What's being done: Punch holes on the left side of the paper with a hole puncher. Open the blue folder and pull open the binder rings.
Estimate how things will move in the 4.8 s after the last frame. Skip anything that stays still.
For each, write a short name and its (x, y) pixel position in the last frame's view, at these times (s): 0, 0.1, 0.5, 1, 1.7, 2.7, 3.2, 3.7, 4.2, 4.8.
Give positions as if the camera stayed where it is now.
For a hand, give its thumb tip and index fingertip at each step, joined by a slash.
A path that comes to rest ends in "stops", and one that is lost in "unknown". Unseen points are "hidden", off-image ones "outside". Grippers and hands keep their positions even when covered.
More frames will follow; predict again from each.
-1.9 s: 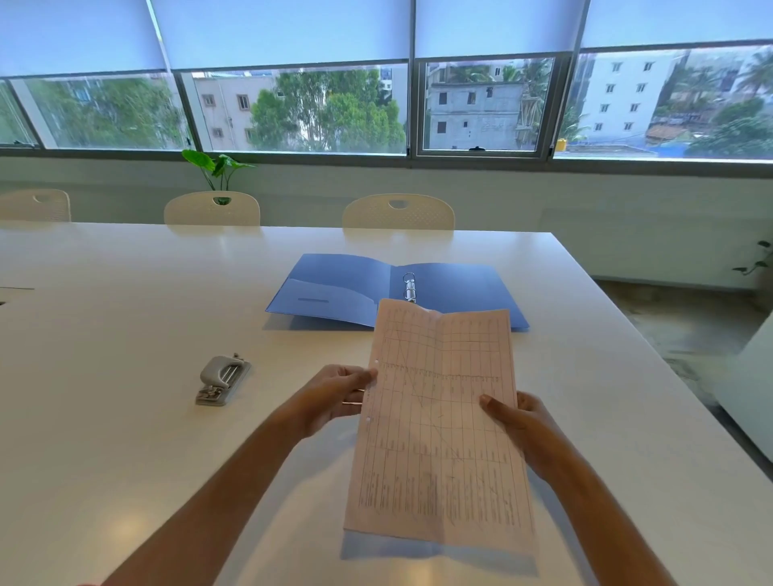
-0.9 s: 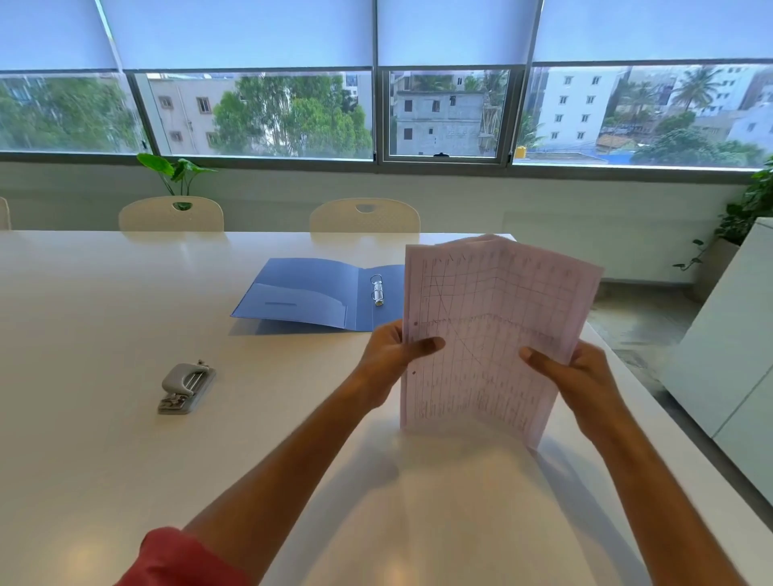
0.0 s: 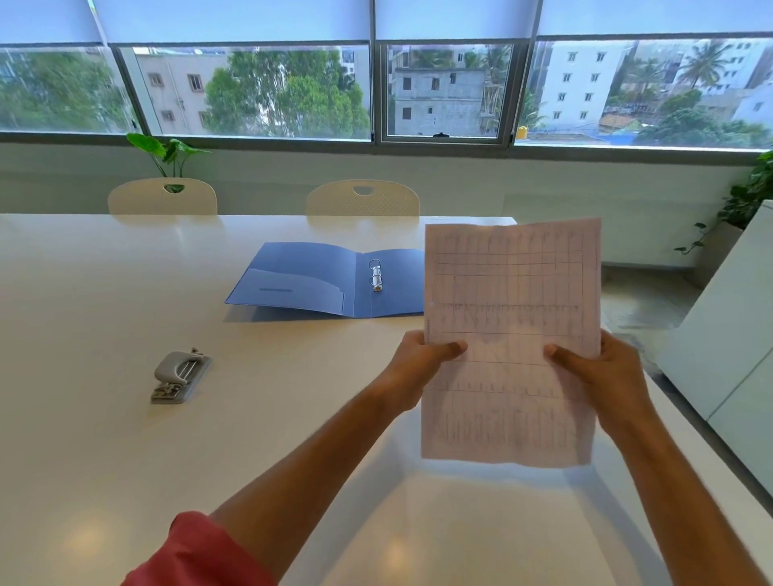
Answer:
stack of punched pink paper: (511, 343) (529, 361) (577, 413) (589, 432) (585, 417) stops
blue ring binder folder: (364, 282) (364, 282) (364, 282) (364, 282) (364, 282) (364, 282) (354, 273) (352, 272) (326, 306) (298, 395)
left hand: (462, 343)/(466, 333) (476, 357)/(478, 349) (511, 395)/(509, 395) (519, 402)/(506, 411) (402, 335)/(404, 350) (250, 276)/(249, 282) (247, 293)/(239, 295) (239, 279)/(232, 270) (179, 309)/(171, 293) (114, 393)/(103, 370)
right hand: (545, 347)/(556, 331) (561, 355)/(568, 335) (618, 413)/(610, 391) (626, 433)/(624, 417) (550, 340)/(584, 325) (462, 293)/(488, 301) (472, 294)/(480, 299) (478, 284)/(476, 280) (478, 309)/(473, 303) (504, 381)/(498, 363)

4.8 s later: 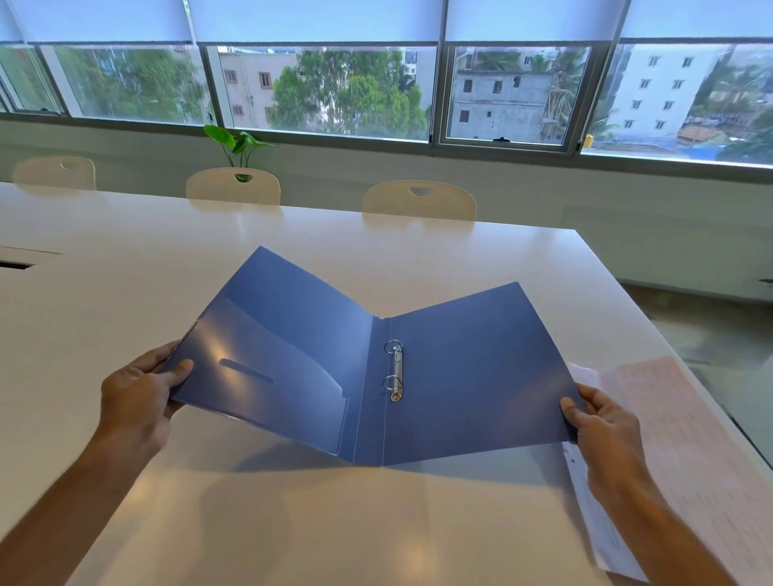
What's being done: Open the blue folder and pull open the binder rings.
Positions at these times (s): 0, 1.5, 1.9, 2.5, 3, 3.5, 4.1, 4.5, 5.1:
left hand: (189, 362)/(181, 339) (283, 372)/(264, 338) (376, 387)/(380, 367) (392, 396)/(399, 396) (398, 398)/(404, 396) (393, 398)/(401, 402) (388, 396)/(393, 399) (387, 397)/(392, 397) (383, 401)/(387, 399)
right hand: (565, 402)/(559, 382) (531, 403)/(543, 377) (452, 392)/(457, 372) (392, 398)/(394, 398) (400, 401)/(399, 404) (403, 401)/(403, 407) (409, 403)/(409, 410) (408, 403)/(407, 408) (413, 405)/(413, 410)

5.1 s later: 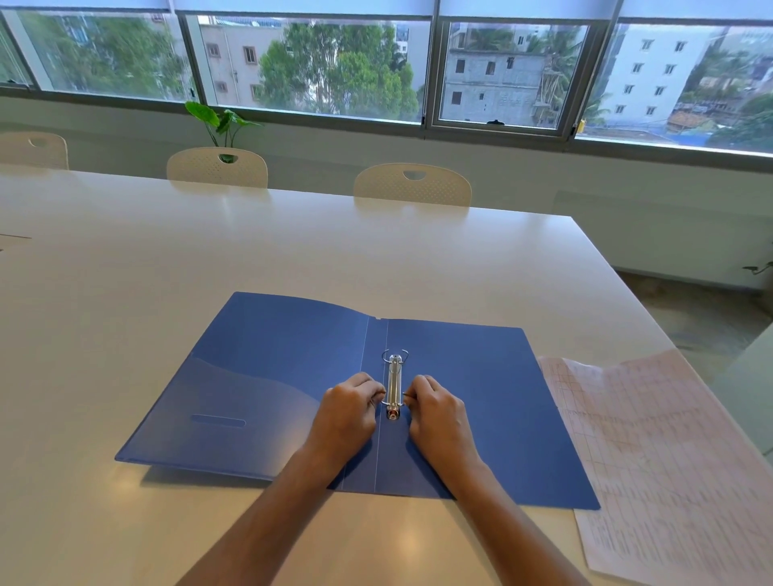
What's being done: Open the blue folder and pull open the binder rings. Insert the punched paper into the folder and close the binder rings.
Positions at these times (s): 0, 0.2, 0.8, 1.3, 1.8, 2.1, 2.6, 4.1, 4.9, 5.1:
stack of punched pink paper: (655, 453) (655, 453) (655, 453) (655, 453) (654, 475) (656, 474) (726, 454) (558, 330) (548, 335) (533, 346)
left hand: (379, 396)/(383, 394) (382, 397)/(386, 394) (428, 378)/(429, 360) (570, 412)/(564, 381) (589, 434)/(569, 392) (588, 434)/(568, 392) (608, 410)/(566, 382) (490, 318)/(497, 327) (467, 317)/(474, 314) (451, 323)/(458, 320)
right hand: (409, 399)/(411, 406) (407, 398)/(409, 404) (468, 377)/(472, 359) (646, 395)/(673, 374) (678, 434)/(736, 437) (682, 440)/(700, 450) outside (567, 360)/(571, 352) (590, 336)/(585, 337) (577, 338)/(568, 340)

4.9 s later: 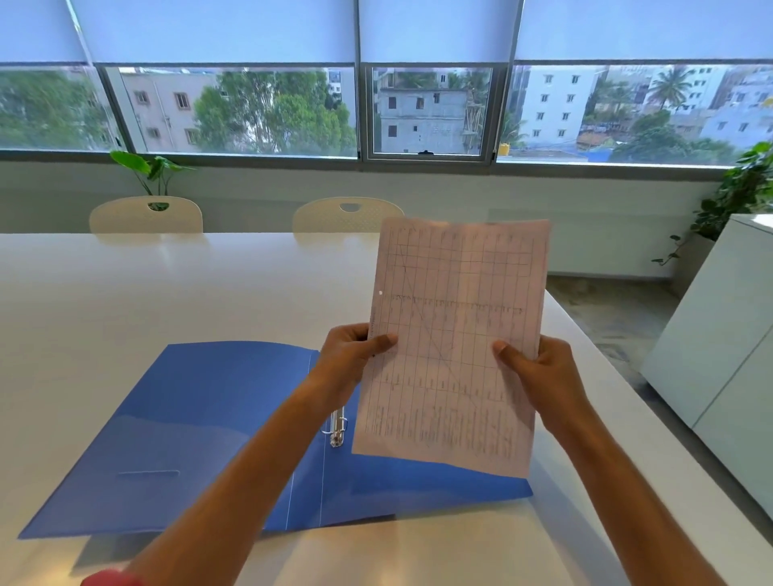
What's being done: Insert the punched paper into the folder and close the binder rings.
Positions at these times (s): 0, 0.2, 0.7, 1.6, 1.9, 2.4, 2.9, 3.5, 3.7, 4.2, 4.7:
stack of punched pink paper: (452, 344) (443, 356) (427, 366) (435, 348) (414, 373) (394, 382) (394, 388) (395, 392) (396, 392) (401, 400) (398, 390)
left hand: (392, 338)/(399, 334) (379, 344)/(386, 341) (368, 354)/(376, 350) (364, 352)/(366, 353) (343, 378)/(348, 374) (330, 406)/(334, 408) (328, 408)/(329, 419) (332, 414)/(333, 419) (335, 415)/(334, 421) (337, 414)/(337, 426) (337, 419)/(339, 426)
right hand: (496, 340)/(492, 341) (487, 343)/(481, 346) (477, 356)/(470, 361) (481, 339)/(477, 343) (450, 349)/(448, 357) (425, 348)/(419, 356) (420, 355)/(418, 359) (426, 362)/(422, 367) (426, 363)/(425, 370) (431, 369)/(430, 376) (429, 361)/(426, 368)

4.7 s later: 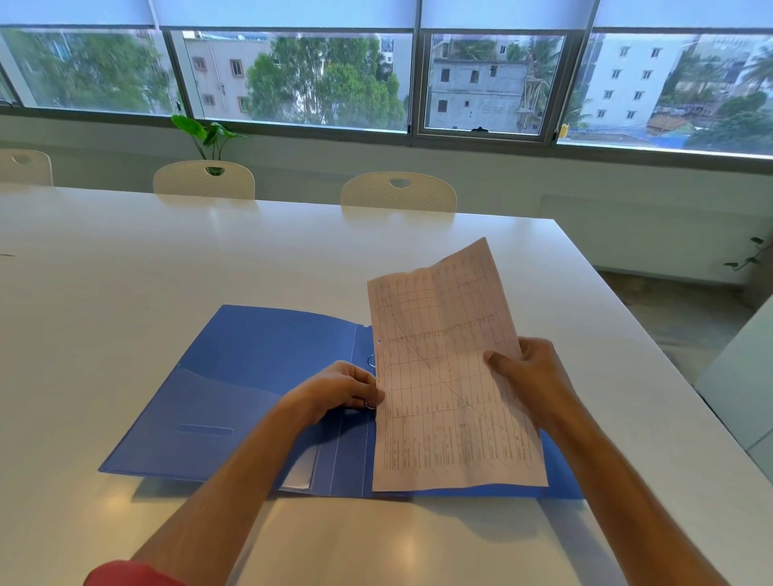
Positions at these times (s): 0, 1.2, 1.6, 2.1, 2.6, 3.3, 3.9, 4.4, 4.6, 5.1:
stack of punched pink paper: (449, 375) (462, 385) (458, 382) (456, 384) (455, 380) (463, 391) (461, 403) (458, 407) (452, 408) (458, 410)
left hand: (382, 396)/(383, 402) (369, 337)/(365, 347) (386, 351)/(389, 356) (383, 352)/(387, 357) (380, 354)/(384, 358) (384, 347)/(391, 353) (385, 365)/(386, 359) (388, 365)/(390, 350) (387, 369)/(390, 351) (387, 373)/(390, 356)
right hand: (486, 349)/(481, 356) (496, 361)/(493, 363) (487, 353)/(487, 359) (487, 355)/(485, 358) (484, 351)/(480, 352) (492, 366)/(491, 367) (491, 390)/(490, 387) (488, 382)/(514, 350) (445, 388)/(460, 342) (397, 416)/(407, 366)

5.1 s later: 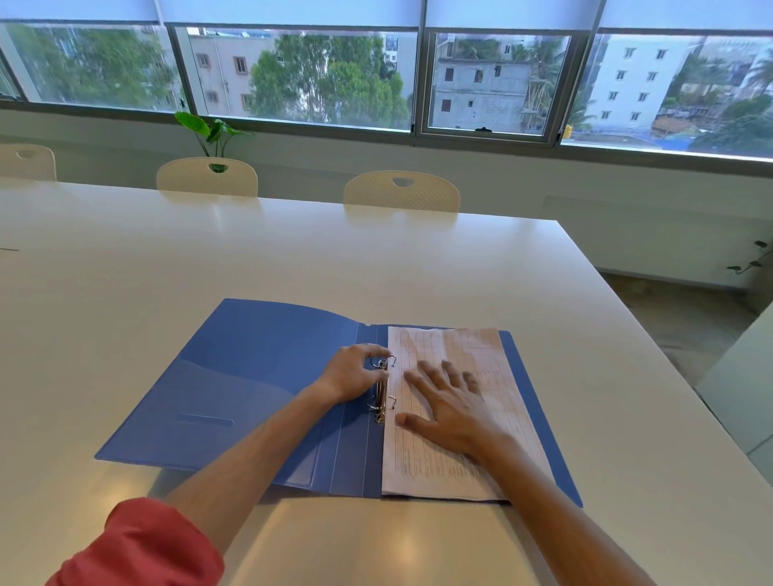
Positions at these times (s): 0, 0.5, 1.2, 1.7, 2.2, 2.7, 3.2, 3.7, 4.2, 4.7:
stack of punched pink paper: (459, 411) (459, 410) (459, 410) (459, 410) (459, 410) (460, 410) (458, 411) (449, 409) (447, 405) (434, 406)
left hand: (388, 373)/(391, 355) (357, 396)/(364, 396) (370, 397)/(374, 403) (376, 396)/(377, 403) (387, 374)/(389, 378) (437, 406)/(438, 404) (454, 390)/(443, 403) (450, 366)/(448, 376) (366, 341)/(368, 349) (274, 351)/(275, 356)
right hand: (398, 416)/(408, 366) (391, 417)/(389, 389) (393, 398)/(389, 401) (390, 399)/(388, 404) (485, 385)/(493, 366) (519, 417)/(529, 404) (519, 394)/(525, 407) (426, 389)/(435, 392) (498, 409)/(523, 381) (508, 408)/(522, 404)

